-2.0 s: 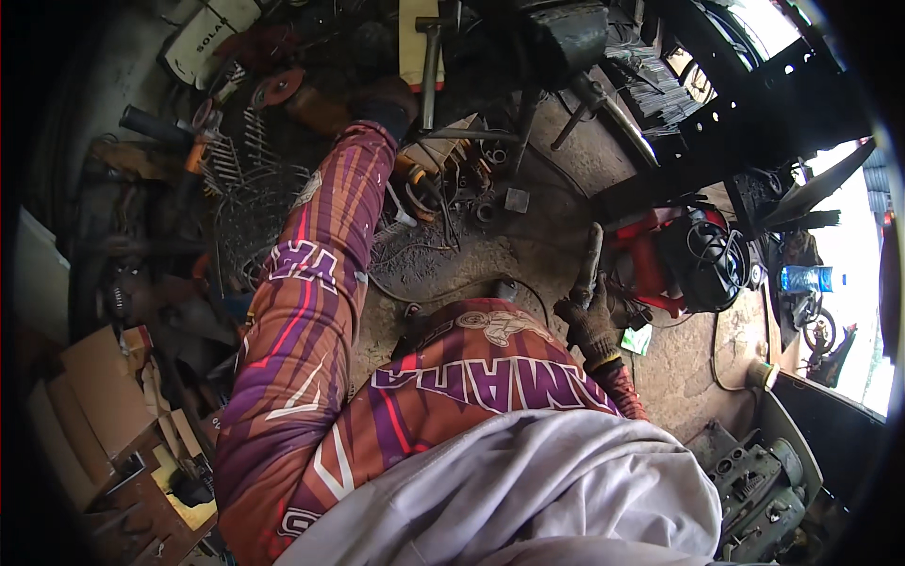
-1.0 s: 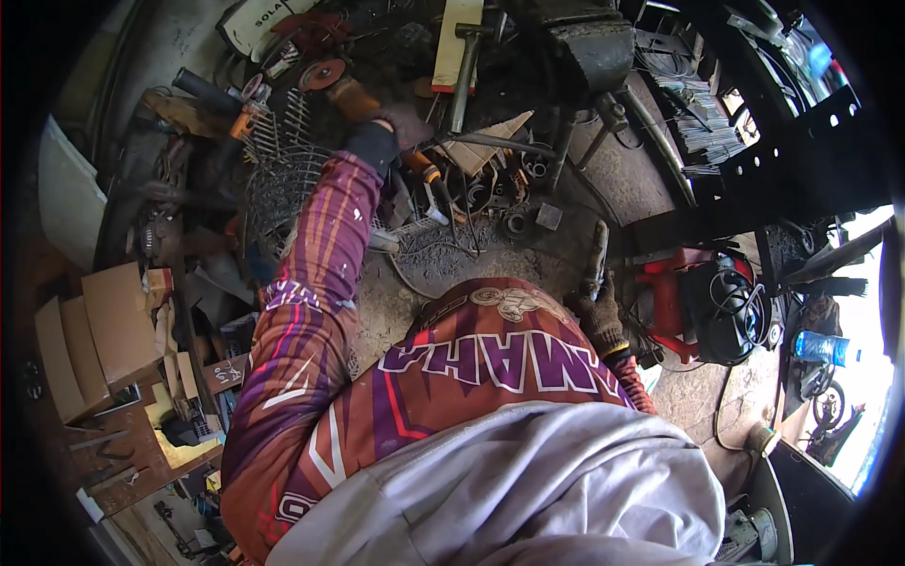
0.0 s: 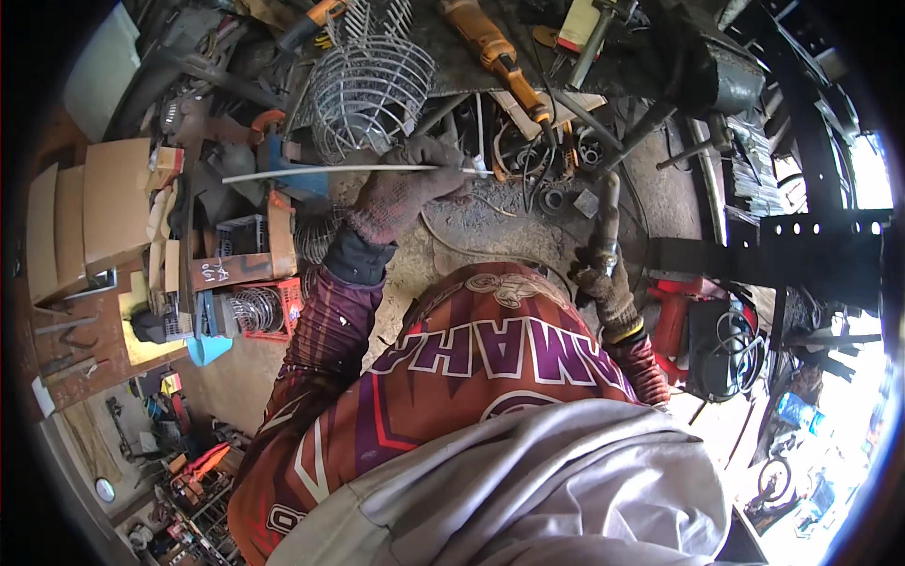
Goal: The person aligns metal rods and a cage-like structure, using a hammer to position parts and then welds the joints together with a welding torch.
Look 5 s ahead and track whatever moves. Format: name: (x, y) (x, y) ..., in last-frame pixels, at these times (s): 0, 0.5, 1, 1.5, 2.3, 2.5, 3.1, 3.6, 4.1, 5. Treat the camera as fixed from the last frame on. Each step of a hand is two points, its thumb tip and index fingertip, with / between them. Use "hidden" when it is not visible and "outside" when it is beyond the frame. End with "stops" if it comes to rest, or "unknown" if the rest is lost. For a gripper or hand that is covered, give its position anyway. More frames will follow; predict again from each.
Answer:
welding electrode holder with cable: (605, 229) (397, 296) (350, 332) (363, 333) (347, 454) (735, 381) (768, 123) (737, 116) (723, 114) (672, 102)
long grey welding electrode: (353, 168) (307, 221) (298, 244) (305, 249) hidden hidden hidden hidden hidden hidden
left hand: (451, 177)/(458, 164) (377, 217)/(385, 193) (363, 254)/(367, 225) (377, 259)/(385, 235) (396, 264)/(409, 248) (386, 282)/(391, 272) (391, 289)/(391, 282) (412, 286)/(413, 282) (409, 305)/(409, 298) (347, 254)/(346, 253)
right hand: (580, 274)/(598, 233) (441, 345)/(463, 279) (417, 355)/(436, 302) (420, 360)/(456, 290) (568, 346)/(664, 269) (709, 252)/(786, 267) (726, 120)/(768, 134) (736, 118)/(764, 126) (720, 132)/(758, 148) (525, 322)/(531, 328)

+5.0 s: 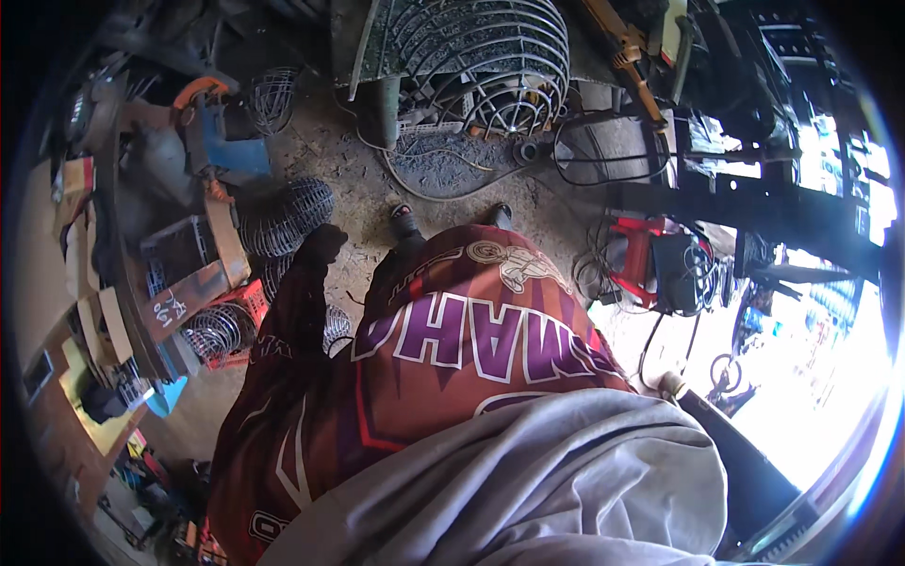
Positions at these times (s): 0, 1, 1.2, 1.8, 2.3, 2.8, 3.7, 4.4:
welding electrode holder with cable: (764, 156) (764, 156) (764, 156) hidden hidden hidden (772, 151) (830, 310)
short metal rod: hidden hidden hidden hidden hidden hidden (521, 110) (635, 205)
left hand: (344, 243)/(341, 242) (337, 136)/(328, 124) (350, 40)/(343, 30) (396, 11)/(397, 0) (403, 11)/(406, 5) (350, 37)/(366, 28) (487, 153)/(493, 144) (594, 211)/(599, 203)
right hand: (570, 281)/(569, 284) (551, 286)/(546, 294) (556, 285)/(551, 292) (486, 289)/(483, 295) (483, 282)/(481, 293) (492, 279)/(487, 288) (737, 141)/(730, 132) (748, 278)/(753, 257)

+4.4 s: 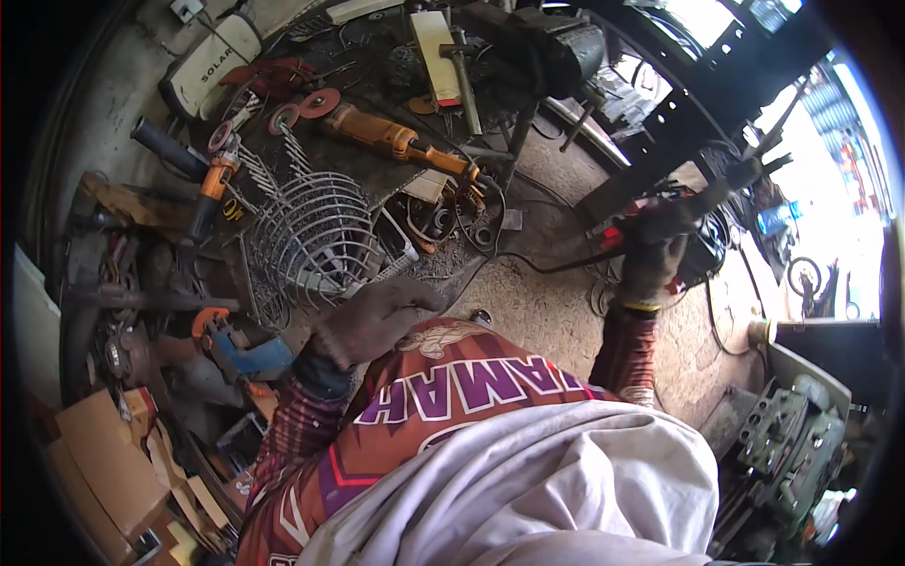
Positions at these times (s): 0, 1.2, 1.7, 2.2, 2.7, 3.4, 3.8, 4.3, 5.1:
welding electrode holder with cable: (703, 201) (216, 479) (206, 430) (201, 376) (207, 349) (191, 298) (194, 296) (203, 302) (198, 293)
long grey welding electrode: (782, 120) (316, 272) (232, 297) (201, 284) (213, 265) (237, 223) (241, 222) (246, 228) (236, 220)
short metal rod: (464, 277) hidden (432, 342) (379, 326) (354, 295) (381, 311) (378, 319) (378, 316) (370, 316)
left hand: (416, 316)/(431, 301) (350, 408)/(352, 396) (285, 403)/(287, 393) (255, 373)/(243, 350) (256, 352)/(245, 330) (250, 317)/(245, 290) (252, 314)/(248, 298) (257, 326)/(251, 301) (255, 315)/(251, 296)
right hand: (675, 226)/(671, 196) (342, 369)/(341, 360) (434, 348)/(429, 354) (397, 367)/(400, 365) (371, 324)/(379, 299) (389, 365)/(406, 343) (386, 367)/(400, 347) (392, 364)/(401, 344) (383, 367)/(392, 349)

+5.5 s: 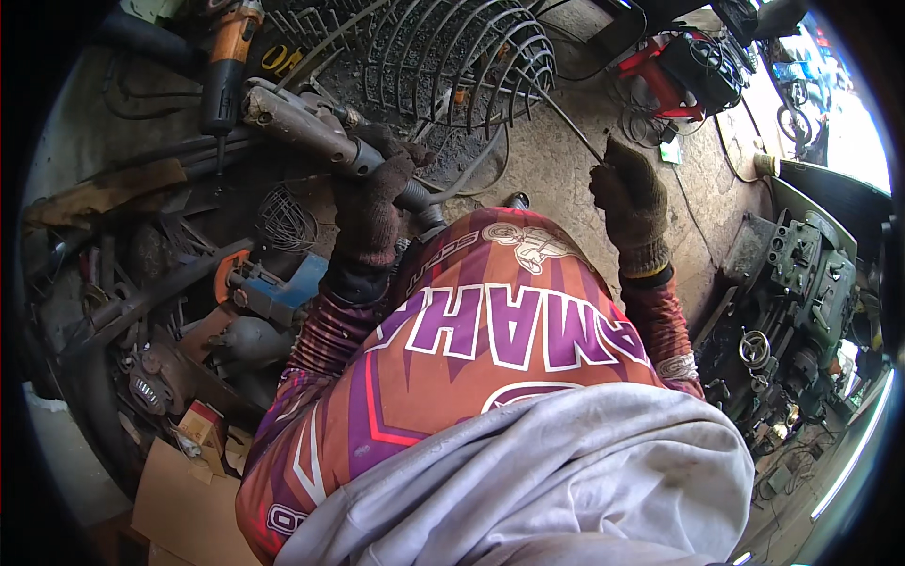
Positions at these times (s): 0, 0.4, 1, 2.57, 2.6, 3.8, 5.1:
welding electrode holder with cable: (317, 136) (309, 142) (307, 142) (273, 262) (274, 260) (276, 289) (275, 274)
long grey welding electrode: (348, 24) (340, 27) (342, 19) (310, 105) (312, 105) (341, 138) (348, 143)
short metal rod: (568, 123) (552, 114) (564, 109) (539, 89) (537, 90) (515, 82) (520, 84)
left hand: (408, 162)/(387, 137) (395, 166)/(379, 141) (389, 166)/(378, 144) (333, 257)/(321, 244) (333, 256)/(321, 244) (334, 287)/(339, 284) (333, 283)/(315, 266)
right hand: (597, 173)/(603, 147) (600, 163)/(601, 136) (603, 168)/(606, 144) (597, 127)/(599, 107) (593, 125)/(594, 104) (559, 109)/(563, 84) (560, 113)/(564, 88)

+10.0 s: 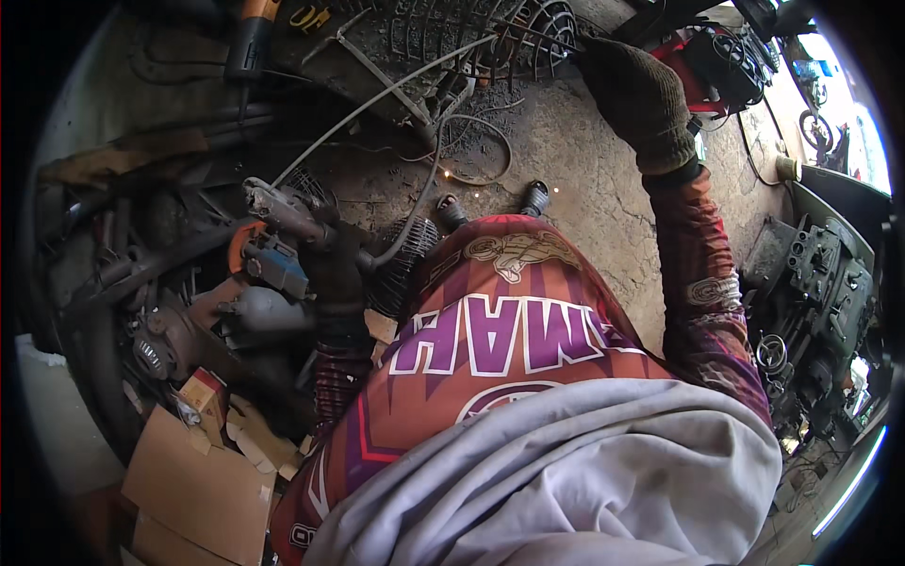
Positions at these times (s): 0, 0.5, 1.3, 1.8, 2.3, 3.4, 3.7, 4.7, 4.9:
welding electrode holder with cable: (294, 218) (297, 230) (315, 251) (278, 241) (296, 227) (315, 246) (288, 246) (299, 227) (301, 224)
long grey welding electrode: (378, 96) (383, 102) (399, 123) (362, 98) (384, 101) (404, 118) (375, 102) (386, 100) (389, 101)
left hand: (356, 228)/(339, 214) (357, 234)/(344, 227) (352, 230)/(336, 234) (342, 233)/(327, 223) (357, 229)/(346, 221) (363, 234)/(347, 224) (354, 237)/(342, 227) (361, 228)/(346, 220) (362, 227)/(347, 217)

